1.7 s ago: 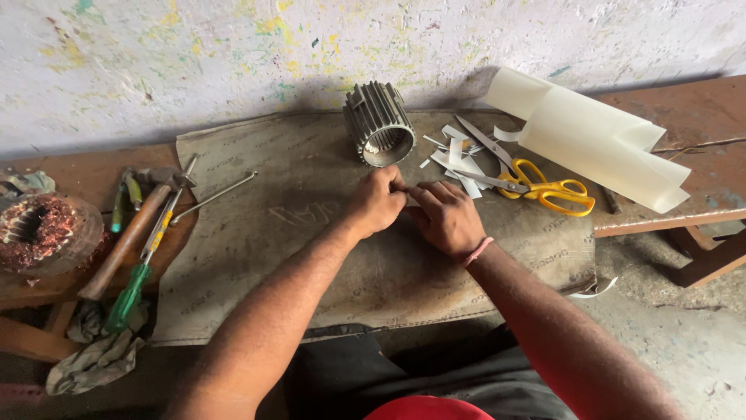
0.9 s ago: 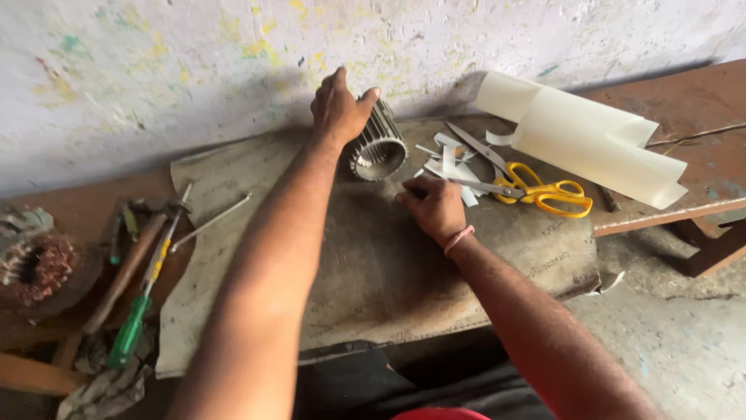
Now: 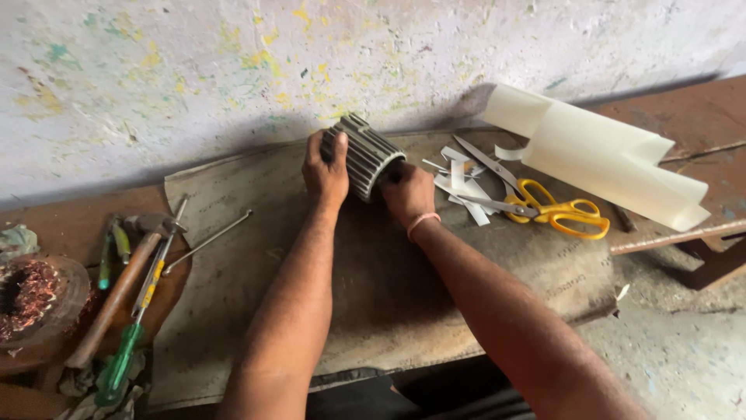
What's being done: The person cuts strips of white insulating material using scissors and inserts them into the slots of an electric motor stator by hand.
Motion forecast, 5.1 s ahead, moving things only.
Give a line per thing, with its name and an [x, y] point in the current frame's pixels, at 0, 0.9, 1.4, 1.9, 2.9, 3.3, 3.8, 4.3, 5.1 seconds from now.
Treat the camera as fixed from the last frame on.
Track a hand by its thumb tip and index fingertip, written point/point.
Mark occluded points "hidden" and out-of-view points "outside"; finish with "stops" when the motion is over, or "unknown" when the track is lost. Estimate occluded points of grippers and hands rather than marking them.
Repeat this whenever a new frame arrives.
right hand: [384, 176]/[389, 169] [378, 178]/[379, 167] [375, 181]/[375, 172] [380, 185]/[373, 173] [381, 188]/[385, 180] [382, 192]/[381, 184] [383, 188]/[387, 185] [384, 188]/[386, 179] [404, 169]/[420, 148]

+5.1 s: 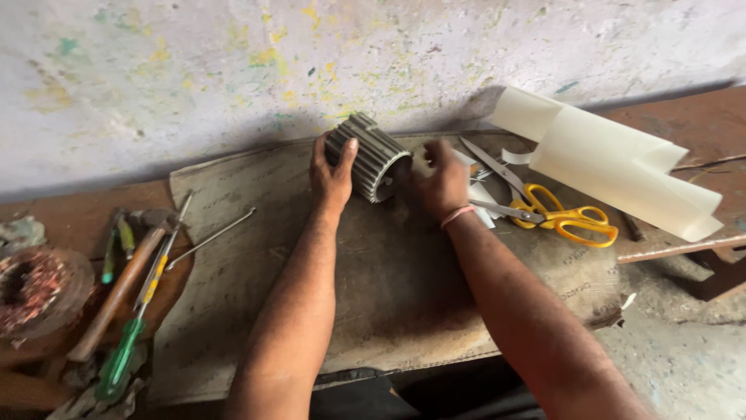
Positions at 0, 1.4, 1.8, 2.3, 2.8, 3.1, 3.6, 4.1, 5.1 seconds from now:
left hand: [351, 143]/[336, 134] [343, 140]/[348, 143] [344, 144]/[346, 150] [344, 143]/[342, 150] [342, 140]/[339, 150] [343, 138]/[338, 149] [340, 133]/[335, 147] [348, 136]/[349, 149] [337, 101]/[333, 115]
right hand: [410, 171]/[426, 149] [398, 176]/[417, 159] [398, 177]/[417, 159] [391, 172]/[416, 156] [391, 170]/[414, 157] [391, 172]/[414, 157] [392, 172]/[417, 156] [391, 171]/[417, 156] [401, 172]/[420, 156]

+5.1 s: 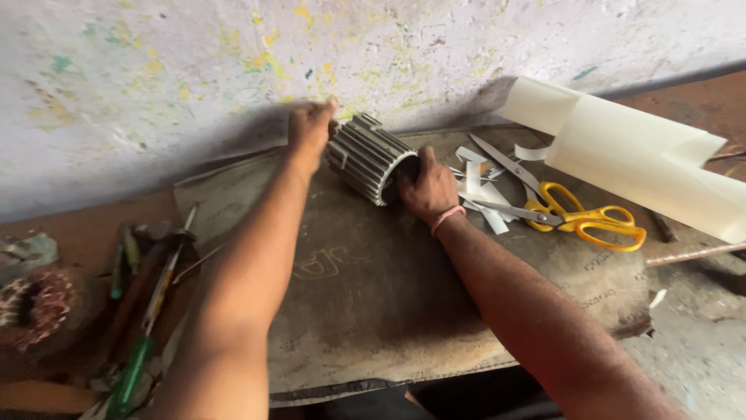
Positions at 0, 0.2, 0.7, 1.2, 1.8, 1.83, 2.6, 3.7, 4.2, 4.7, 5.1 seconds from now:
white insulation strip: hidden hidden [477, 183] [477, 183] [471, 186] [470, 184] [463, 223] [460, 260] stops
left hand: [334, 103]/[332, 117] [398, 176]/[363, 116] [371, 137]/[371, 106] [371, 141]/[372, 107] [380, 172]/[384, 119] [380, 174]/[385, 120] [447, 219]/[443, 208] [459, 245]/[450, 206] [456, 243]/[447, 213] [455, 244]/[448, 224] [452, 245]/[453, 224]
right hand: [401, 174]/[419, 158] [406, 174]/[418, 159] [391, 199]/[391, 167] [387, 204]/[375, 161] [462, 169]/[479, 163] [462, 171]/[480, 166] [469, 231]/[473, 214] [461, 241]/[456, 235] [458, 244]/[456, 235] [460, 243]/[455, 239] [465, 246]/[459, 246]

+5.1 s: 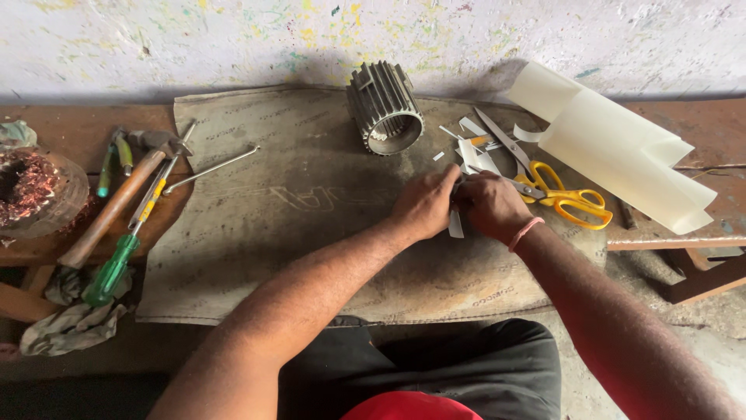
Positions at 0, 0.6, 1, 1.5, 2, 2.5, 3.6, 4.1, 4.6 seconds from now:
yellow-handled scissors: [536, 192] [540, 192] [550, 214] [532, 242] [532, 242] [532, 242] [523, 226] [532, 209] [537, 207]
white insulation strip: [456, 218] [456, 220] [459, 218] [466, 213] [462, 208] [473, 206] [459, 198] [465, 194] [466, 176]
left hand: [449, 201]/[454, 179] [447, 215]/[450, 196] [463, 216]/[450, 141] [446, 215]/[451, 153] [446, 213]/[449, 154] [460, 220]/[430, 156] [430, 201]/[456, 174] [446, 193]/[458, 178] [415, 170]/[413, 139]
right hand: [461, 202]/[456, 202] [510, 181]/[507, 172] [499, 173]/[497, 175] [479, 202]/[486, 201] [467, 204]/[477, 203] [492, 191]/[486, 184] [474, 228]/[463, 209] [493, 223]/[473, 211] [453, 176]/[455, 174]

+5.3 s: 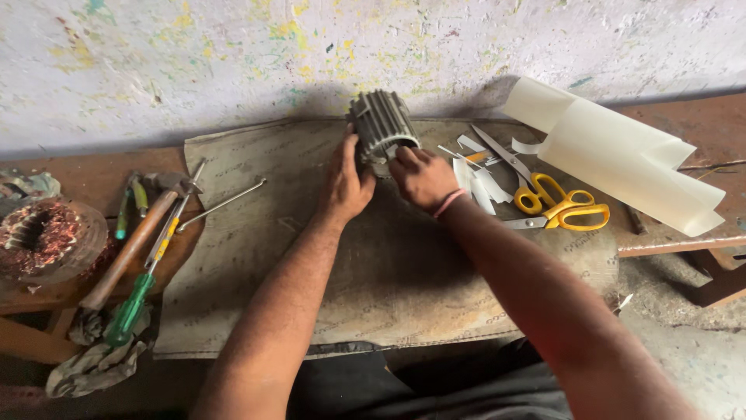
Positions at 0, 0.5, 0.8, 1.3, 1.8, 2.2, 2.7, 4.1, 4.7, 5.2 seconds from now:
finned metal motor stator: [382, 128] [384, 128] [383, 128] [376, 129] [368, 137] [365, 136] [373, 126] [381, 149] stops
yellow-handled scissors: [521, 169] [521, 169] [521, 169] [521, 169] [521, 169] [521, 169] [521, 169] [525, 170] [489, 176] [486, 181]
white insulation strip: hidden hidden hidden hidden [390, 155] [389, 156] hidden [401, 177] [434, 124] [452, 109]
left hand: [371, 168]/[356, 133] [367, 170]/[355, 134] [367, 170]/[353, 133] [368, 170]/[353, 132] [369, 171]/[353, 136] [368, 171]/[353, 136] [370, 170]/[354, 133] [397, 185]/[398, 174] [437, 126]/[439, 129] [461, 100]/[458, 107]
right hand: [400, 177]/[396, 169] [398, 178]/[389, 160] [395, 170]/[392, 158] [389, 166]/[390, 160] [419, 171]/[399, 141] [418, 170]/[398, 143] [386, 163]/[392, 165] [530, 189]/[532, 168] [508, 236]/[489, 195] [508, 242]/[488, 197]

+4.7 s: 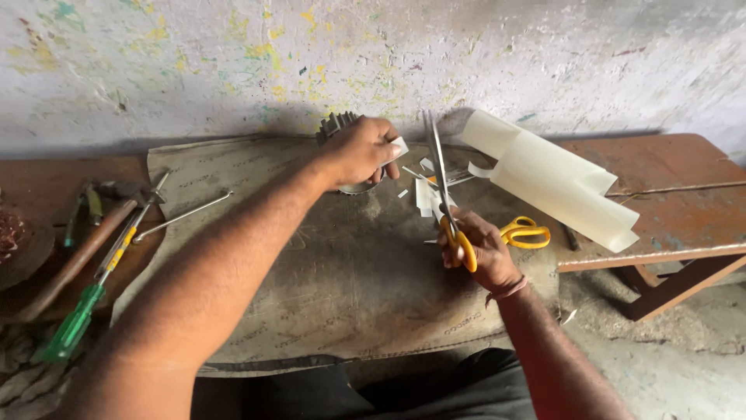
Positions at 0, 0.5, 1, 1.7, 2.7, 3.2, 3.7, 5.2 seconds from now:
yellow-handled scissors: [444, 196] [442, 201] [441, 202] [440, 203] [471, 176] [467, 185] stops
white insulation strip: [396, 148] [412, 135] [410, 137] [411, 137] [400, 167] [403, 254] [408, 256] [409, 259]
left hand: [399, 150]/[400, 153] [420, 129]/[417, 134] [420, 127]/[418, 134] [420, 127]/[417, 135] [401, 170]/[404, 168] [402, 234]/[398, 234] [400, 238]/[399, 206] [393, 246]/[400, 240]
right hand: [461, 250]/[444, 214] [461, 256]/[444, 215] [447, 257]/[442, 216] [445, 260]/[444, 214] [466, 217]/[473, 189] [475, 209]/[476, 201] [409, 243]/[409, 231] [450, 244]/[443, 238]

